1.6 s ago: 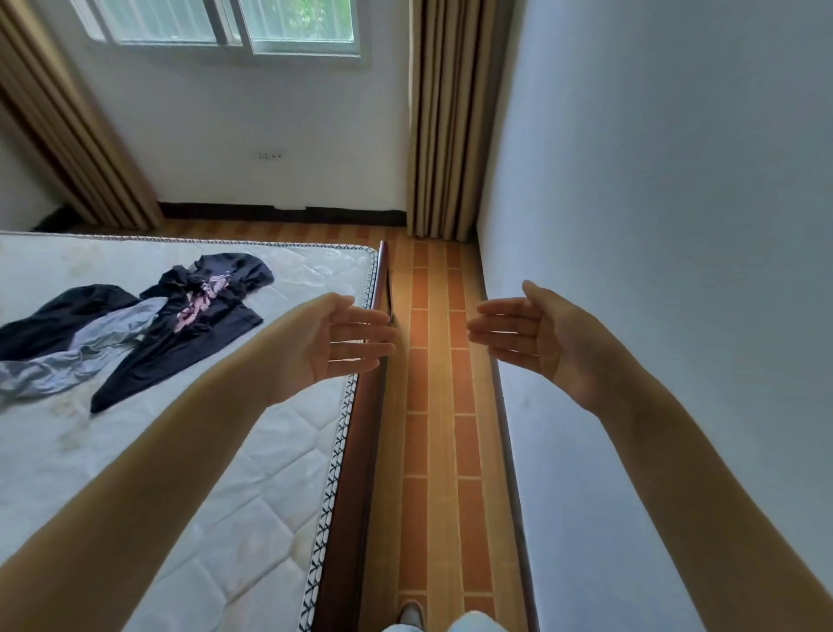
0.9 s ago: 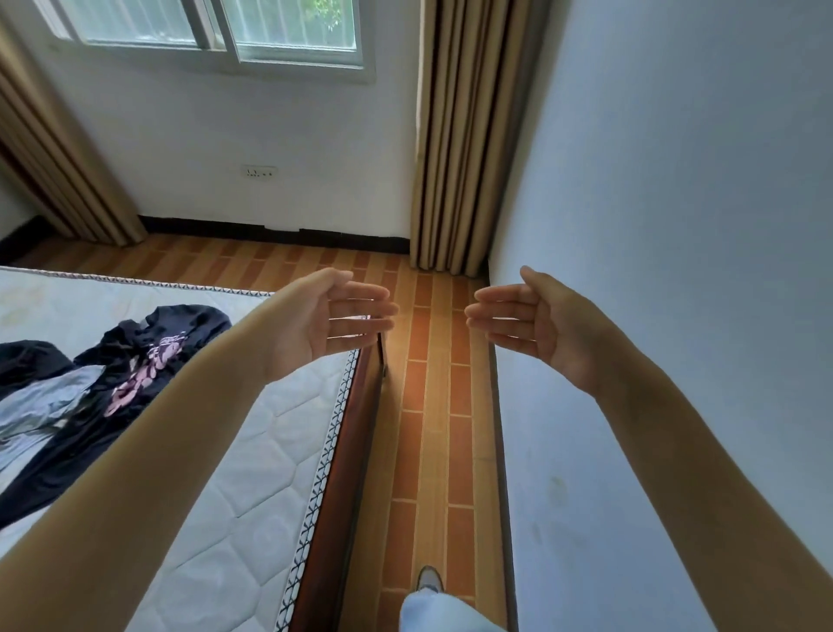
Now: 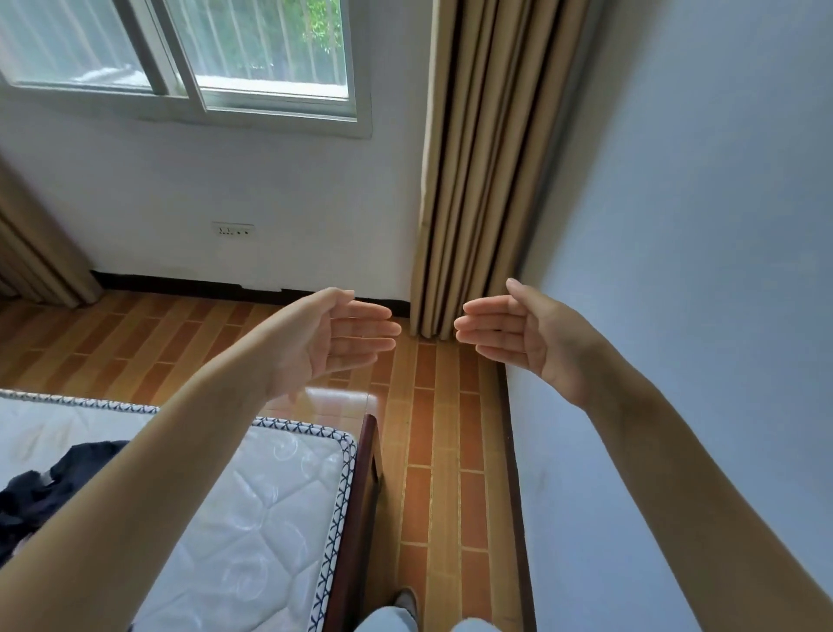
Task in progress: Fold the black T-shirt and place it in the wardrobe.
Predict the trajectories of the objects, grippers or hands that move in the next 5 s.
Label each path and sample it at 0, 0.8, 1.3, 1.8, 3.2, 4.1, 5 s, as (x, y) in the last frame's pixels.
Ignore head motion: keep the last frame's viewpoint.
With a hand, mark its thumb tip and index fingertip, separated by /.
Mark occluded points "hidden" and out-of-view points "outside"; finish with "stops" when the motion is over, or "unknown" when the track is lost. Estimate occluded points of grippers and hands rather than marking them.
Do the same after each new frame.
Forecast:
left hand: (355, 299)/(393, 319) (327, 173)/(350, 185) (311, 141)/(331, 152) (230, 114)/(252, 124) outside outside outside
right hand: (507, 286)/(463, 314) (418, 159)/(399, 180) (384, 130)/(371, 148) (292, 101)/(285, 118) outside outside outside

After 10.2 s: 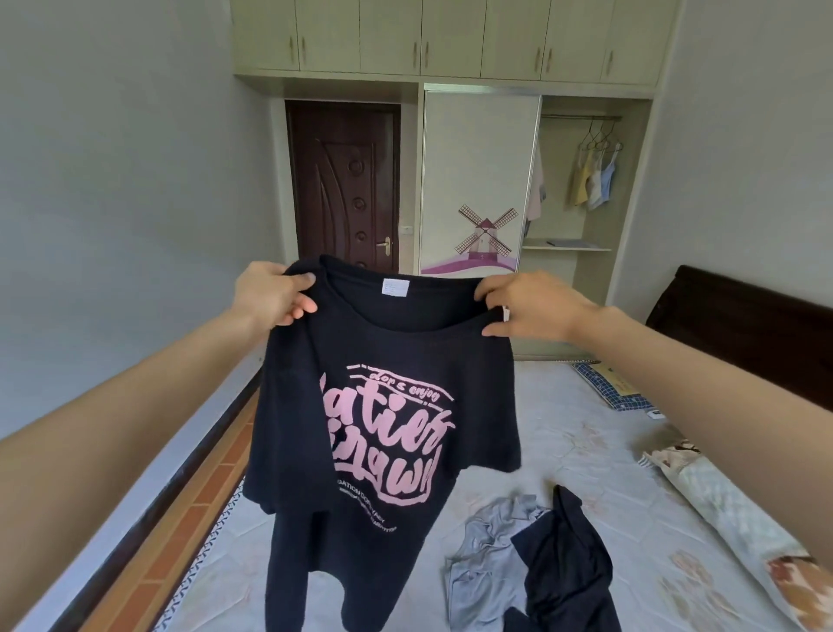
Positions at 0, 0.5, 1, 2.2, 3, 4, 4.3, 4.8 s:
black T-shirt with pink lettering: (377, 450) (387, 471) (389, 474) (311, 473) (333, 600) (341, 610) (345, 611) (347, 619)
left hand: (309, 275)/(306, 285) (280, 298)/(291, 307) (278, 296)/(289, 306) (260, 347)/(265, 357) (311, 606)/(307, 579) outside outside outside
right hand: (481, 326)/(490, 311) (469, 299)/(476, 274) (471, 291)/(468, 294) (381, 347)/(379, 356) (363, 597)/(372, 570) outside outside outside

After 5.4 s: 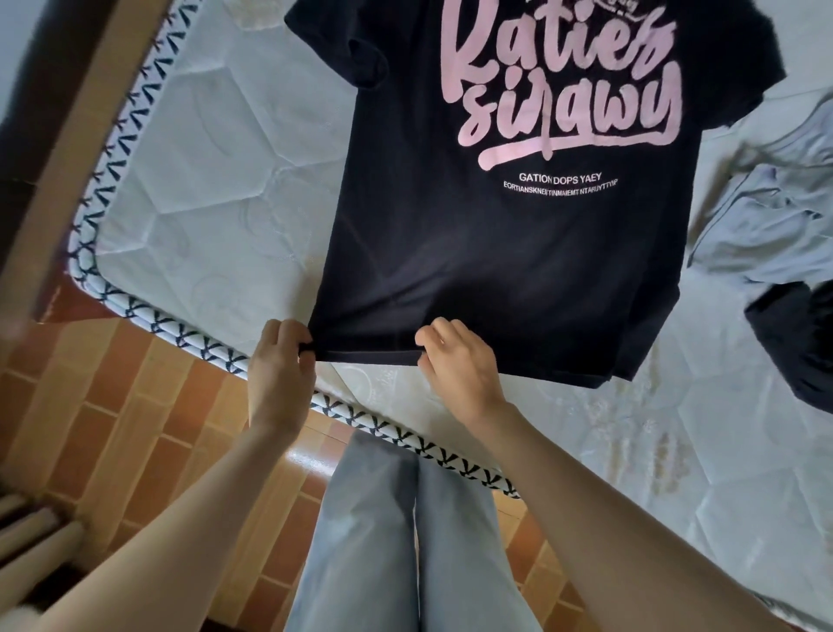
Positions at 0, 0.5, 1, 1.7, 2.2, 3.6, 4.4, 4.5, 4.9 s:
black T-shirt with pink lettering: (527, 159) (534, 158) (540, 164) (559, 170) (560, 177) (534, 163) (532, 173) (536, 170) (573, 121)
left hand: (299, 353)/(306, 341) (362, 361)/(366, 345) (502, 373)/(524, 357) (541, 359)/(544, 356) (521, 372)/(540, 359) (520, 301)/(528, 275) (701, 172)/(702, 133) (702, 165)/(708, 121) outside
right hand: (441, 359)/(432, 355) (451, 363)/(451, 363) (611, 403)/(627, 384) (662, 393)/(657, 369) (690, 420)/(697, 399) (617, 243)/(633, 221) (763, 83)/(776, 99) (782, 68)/(775, 87) outside

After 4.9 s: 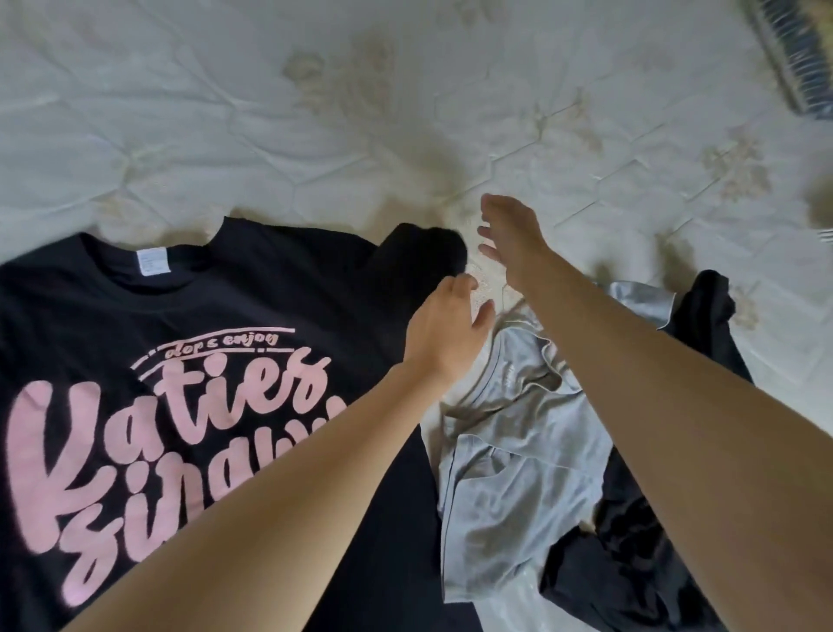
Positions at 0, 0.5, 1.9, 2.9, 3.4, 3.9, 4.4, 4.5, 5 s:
left hand: (487, 297)/(473, 287) (369, 318)/(378, 287) (480, 324)/(474, 279) (312, 290)/(288, 288) (281, 297)/(278, 294) (298, 295)/(308, 263) (389, 282)/(391, 246) (388, 279)/(388, 242) (305, 334)/(292, 292)
right hand: (484, 203)/(470, 214) (456, 334)/(469, 355) (488, 387)/(485, 392) (316, 407)/(309, 397) (370, 415)/(356, 391) (344, 400)/(356, 390) (348, 420)/(356, 388) (349, 422)/(357, 388) (349, 427)/(358, 404)

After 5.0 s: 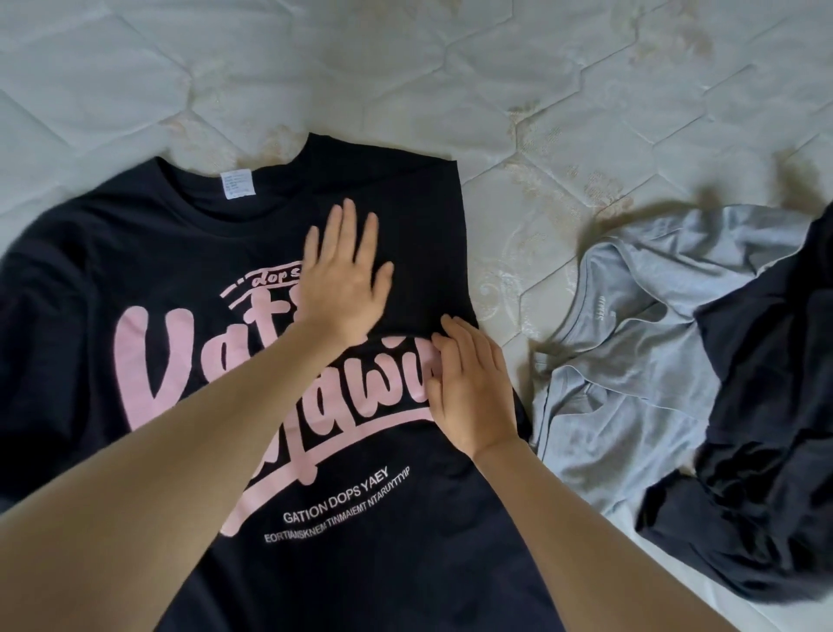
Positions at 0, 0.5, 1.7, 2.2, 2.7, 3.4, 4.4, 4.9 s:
black T-shirt with pink lettering: (306, 463) (306, 463) (253, 486) (217, 493) (212, 495) (229, 498) (172, 494) (286, 466)
left hand: (386, 265)/(368, 221) (298, 330)/(311, 305) outside outside outside outside outside (116, 244)/(127, 217)
right hand: (434, 362)/(440, 339) (444, 366)/(429, 333) outside/(6, 465) outside outside outside outside (140, 395)/(138, 407)

